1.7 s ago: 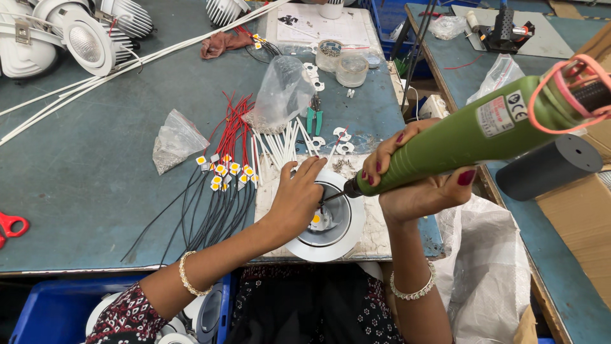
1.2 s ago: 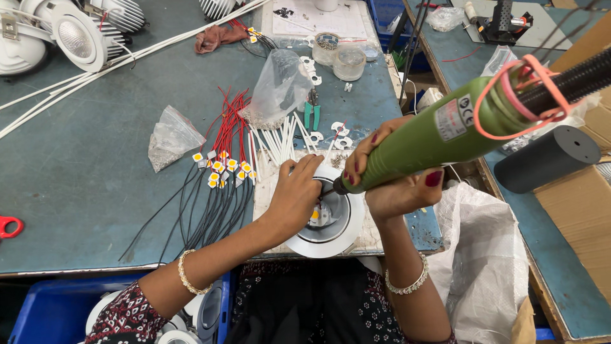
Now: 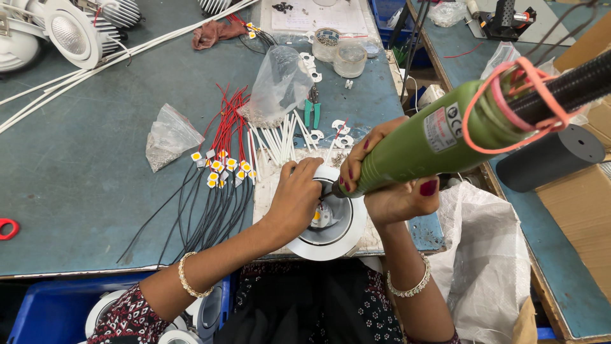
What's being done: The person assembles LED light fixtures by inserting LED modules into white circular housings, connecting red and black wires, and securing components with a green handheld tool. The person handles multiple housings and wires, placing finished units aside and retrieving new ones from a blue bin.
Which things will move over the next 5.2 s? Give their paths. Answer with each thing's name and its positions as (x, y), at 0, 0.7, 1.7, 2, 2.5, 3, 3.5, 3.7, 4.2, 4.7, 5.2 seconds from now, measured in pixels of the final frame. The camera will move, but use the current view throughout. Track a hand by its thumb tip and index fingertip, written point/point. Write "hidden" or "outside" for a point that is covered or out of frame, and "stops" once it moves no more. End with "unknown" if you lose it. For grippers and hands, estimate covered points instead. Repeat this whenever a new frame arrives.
green electric screwdriver: (434, 139) (422, 130) (392, 118) (381, 115) (401, 116) (401, 116) (411, 110) (417, 114) (409, 119) (374, 115) (369, 121)
left hand: (315, 199)/(312, 198) (316, 201)/(313, 196) (315, 202)/(314, 196) (316, 204)/(315, 197) (312, 201)/(315, 197) (311, 199)/(315, 197) (312, 199)/(319, 195) (312, 198)/(319, 195) (310, 196)/(319, 194) (312, 189)/(317, 174) (305, 194)/(301, 182)
right hand: (435, 175)/(375, 146) (428, 156)/(371, 137) (397, 156)/(350, 135) (392, 148)/(347, 131) (424, 145)/(367, 132) (424, 144)/(368, 131) (444, 137)/(378, 128) (444, 145)/(378, 130) (432, 157)/(371, 134) (394, 155)/(347, 133) (381, 166)/(340, 139)

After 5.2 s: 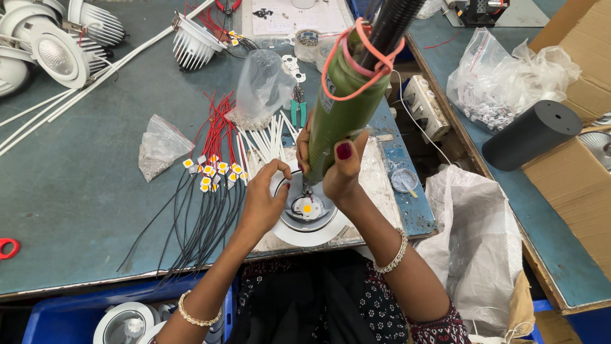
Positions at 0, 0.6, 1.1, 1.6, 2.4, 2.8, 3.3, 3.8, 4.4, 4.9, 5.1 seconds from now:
green electric screwdriver: (342, 110) (331, 105) (328, 98) (363, 94) (343, 103) (348, 94) (440, 93) (478, 75) stops
white housing with LED module: (311, 204) (312, 207) (312, 207) (310, 203) (310, 206) (309, 205) (297, 201) (304, 195) (361, 245) (511, 286) (436, 273)
left hand: (288, 186)/(284, 175) (288, 189)/(284, 183) (286, 189)/(284, 184) (286, 188)/(284, 184) (287, 189)/(283, 189) (286, 188)/(285, 181) (282, 210)/(278, 179) (317, 222)/(319, 200) (318, 261)/(326, 250) (251, 267)/(253, 259) (291, 315)/(278, 316)
right hand: (342, 145)/(310, 126) (335, 133)/(302, 126) (335, 124)/(301, 122) (374, 113)/(332, 113) (344, 127)/(313, 120) (355, 115)/(318, 115) (543, 93)/(431, 104) (356, 228)/(367, 193) (427, 267)/(418, 246) (445, 257)/(437, 240) (416, 244)/(410, 228)

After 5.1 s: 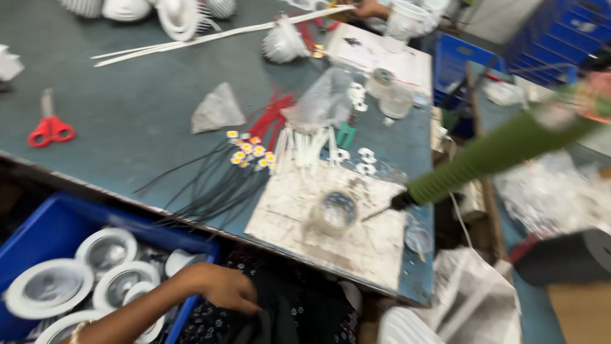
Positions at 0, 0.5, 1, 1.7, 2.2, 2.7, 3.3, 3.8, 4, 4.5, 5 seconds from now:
white housing with LED module: (409, 330) (214, 234) (145, 127) (127, 131) stops
red-handled scissors: (50, 124) (50, 124) (50, 124) (50, 124) (50, 124) (50, 124) (50, 124) outside outside (284, 68) hidden
left hand: (254, 312)/(242, 310) (187, 236)/(184, 195) (149, 110)/(159, 95) (287, 160)/(294, 134) (299, 169)/(307, 155) (224, 115)/(227, 104) (11, 129)/outside (40, 126)/(30, 142) (52, 70)/(50, 71) (296, 73)/(281, 68) (290, 66)/(282, 45)
right hand: (400, 293)/(399, 276) (249, 249)/(257, 225) (277, 247)/(280, 227) (165, 298)/(175, 259) (199, 261)/(225, 229) (172, 288)/(176, 279) (231, 258)/(237, 254) (371, 226)/(365, 228) (365, 226)/(360, 230) (372, 224)/(365, 231) (373, 229)/(366, 234)

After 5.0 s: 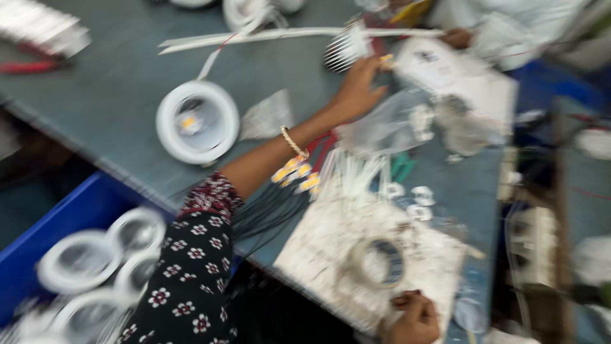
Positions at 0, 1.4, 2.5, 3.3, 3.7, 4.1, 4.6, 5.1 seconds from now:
empty white housing: hidden (215, 265) (202, 262) (207, 312) (408, 329) (455, 341) (367, 278) (372, 272)
left hand: (386, 88)/(386, 63) (168, 293)/(182, 269) (196, 253)/(196, 243) (219, 274)/(236, 256) (369, 255)/(386, 204) (364, 296)/(383, 227) (332, 304)/(356, 251) (335, 277)/(354, 251)
right hand: (417, 294)/(407, 296) (409, 284)/(401, 287) (407, 281)/(399, 287) (258, 323)/(271, 290) outside outside (387, 304)/(394, 289) (387, 301)/(389, 290)

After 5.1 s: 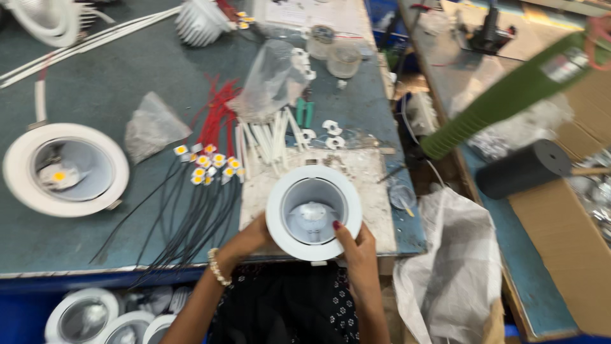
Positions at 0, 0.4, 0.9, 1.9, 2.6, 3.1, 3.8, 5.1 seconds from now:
empty white housing: (313, 212) (271, 209) (291, 211) (320, 215) (313, 207) stops
LED chip with red and black wires: hidden hidden hidden hidden hidden (162, 149) (352, 291) (361, 234)
small paste applicator stick: (408, 208) (408, 208) (408, 208) (408, 208) (408, 208) (408, 208) (408, 208) (399, 197)
left hand: (290, 237)/(293, 208) (256, 187)/(267, 182) (266, 192)/(272, 183) (302, 258)/(284, 200) (200, 170)/(185, 158) (161, 140)/(160, 138) (339, 305)/(346, 288) (372, 233)/(367, 233)
right hand: (335, 224)/(333, 216) (310, 228)/(309, 215) (316, 227)/(315, 215) (343, 226)/(337, 218) (355, 220)/(334, 221) (409, 244)/(393, 245) (356, 298)/(346, 289) (402, 200)/(401, 196)

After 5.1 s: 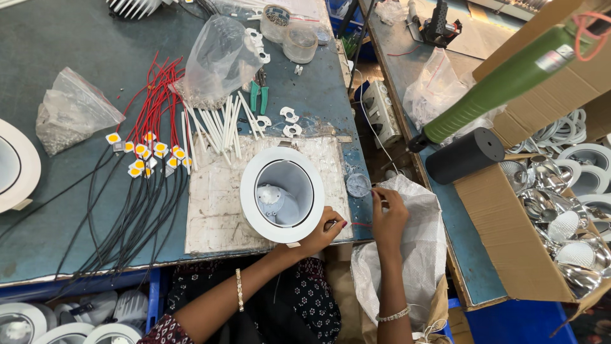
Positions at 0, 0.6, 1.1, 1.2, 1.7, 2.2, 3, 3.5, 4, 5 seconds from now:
small paste applicator stick: (373, 190) (370, 192) (364, 196) (364, 196) (372, 194) (371, 197) (376, 201) (364, 219) (350, 225) (347, 231)
left hand: (345, 224)/(340, 224) (343, 223)/(336, 221) (342, 220)/(336, 218) (342, 219)/(336, 218) (341, 219)/(333, 219) (341, 219)/(332, 222) (333, 215)/(328, 217) (332, 217)/(330, 215) (336, 217)/(330, 221) (334, 216)/(334, 219)
right hand: (376, 193)/(375, 189) (373, 194)/(372, 191) (367, 201)/(365, 196) (368, 200)/(366, 196) (378, 194)/(375, 194) (379, 198)/(376, 198) (387, 205)/(384, 203) (375, 224)/(372, 222) (354, 235)/(356, 230) (356, 247)/(355, 240)

